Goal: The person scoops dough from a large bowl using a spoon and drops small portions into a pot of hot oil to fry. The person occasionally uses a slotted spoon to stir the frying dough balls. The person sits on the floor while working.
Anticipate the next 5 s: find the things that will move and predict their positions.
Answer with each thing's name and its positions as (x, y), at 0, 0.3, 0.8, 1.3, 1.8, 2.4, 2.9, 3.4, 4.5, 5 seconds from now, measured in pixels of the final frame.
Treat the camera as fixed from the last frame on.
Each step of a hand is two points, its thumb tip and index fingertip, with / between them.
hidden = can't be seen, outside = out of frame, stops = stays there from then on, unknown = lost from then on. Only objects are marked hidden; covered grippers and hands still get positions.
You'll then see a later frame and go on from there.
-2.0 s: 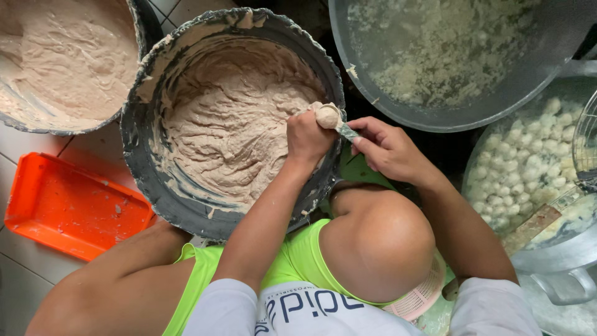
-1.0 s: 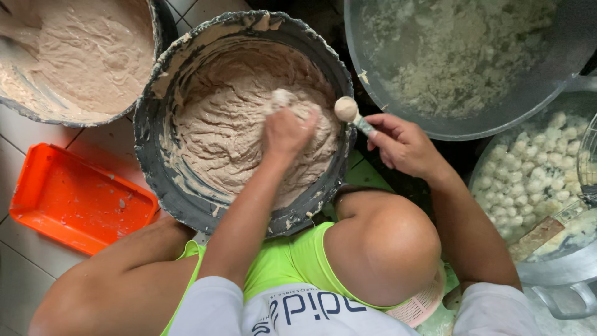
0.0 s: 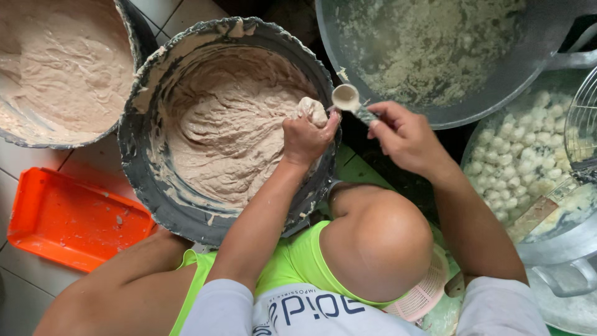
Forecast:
small scoop spoon with a green handle: (354, 105) (337, 122) (359, 100) (363, 92) (335, 121) (408, 65) (410, 62) (335, 120) (333, 128) (374, 69)
mass of pinkish-beige dough: (238, 129) (238, 129) (239, 128) (240, 129) (242, 131) (257, 134) (256, 129) (252, 131) (249, 129) (248, 133)
left hand: (335, 112)/(323, 115) (330, 115)/(320, 116) (329, 115)/(316, 119) (324, 114)/(309, 121) (331, 121)/(323, 122) (202, 120)/(196, 127) (279, 166)/(266, 166) (329, 121)/(316, 122) (321, 123)/(314, 121) (316, 119)/(302, 120)
right hand: (377, 120)/(372, 108) (358, 135)/(348, 123) (378, 117)/(374, 102) (377, 116)/(372, 99) (356, 139)/(346, 123) (411, 89)/(419, 69) (413, 88)/(421, 68) (355, 140)/(345, 122) (351, 142)/(340, 130) (389, 86)/(394, 70)

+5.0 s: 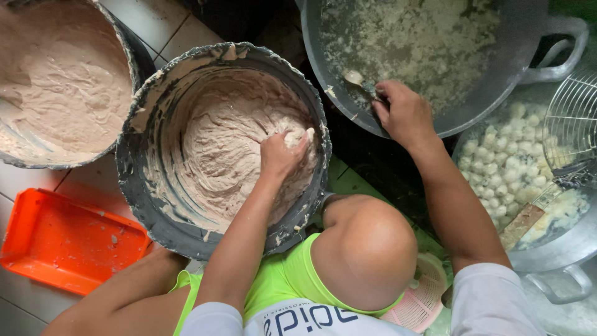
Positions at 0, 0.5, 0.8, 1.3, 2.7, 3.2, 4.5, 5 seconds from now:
small scoop spoon with a green handle: (362, 86) (329, 130) (342, 118) (333, 128) (346, 108) (383, 71) (327, 136) (395, 79)
mass of pinkish-beige dough: (243, 149) (242, 149) (245, 149) (243, 147) (250, 148) (245, 148) (244, 148) (259, 149)
left hand: (309, 135)/(295, 136) (325, 131)/(316, 132) (316, 129)/(302, 132) (320, 132)/(310, 136) (285, 144)/(273, 153) (313, 129)/(303, 139) (325, 131)/(317, 133) (288, 100)/(262, 101)
right hand: (377, 102)/(381, 86) (349, 147)/(345, 134) (358, 137)/(353, 126) (354, 143)/(352, 128) (359, 127)/(355, 113) (389, 96)/(394, 84) (345, 152)/(336, 137) (402, 99)/(407, 82)

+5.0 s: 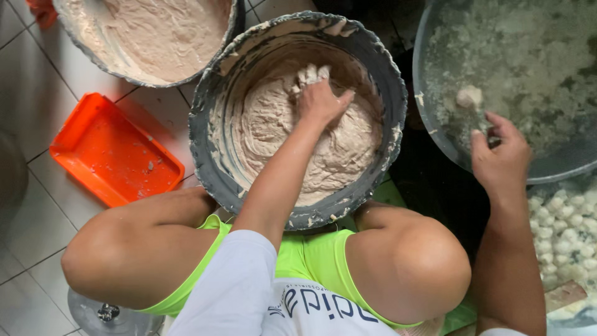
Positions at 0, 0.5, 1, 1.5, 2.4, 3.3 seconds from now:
small scoop spoon with a green handle: (476, 109) (392, 136) (413, 123) (459, 99) (441, 115) (428, 113)
mass of pinkish-beige dough: (310, 131) (300, 122) (302, 128) (299, 126) (297, 128) (304, 127)
left hand: (356, 93)/(329, 86) (376, 134)/(363, 132) (330, 119)/(306, 114) (352, 135)/(335, 137) (371, 135)/(350, 133) (284, 108)/(266, 113)
right hand: (475, 131)/(486, 115) (409, 158)/(408, 142) (422, 146)/(419, 130) (467, 122)/(477, 109) (443, 142)/(449, 125) (434, 140)/(431, 123)

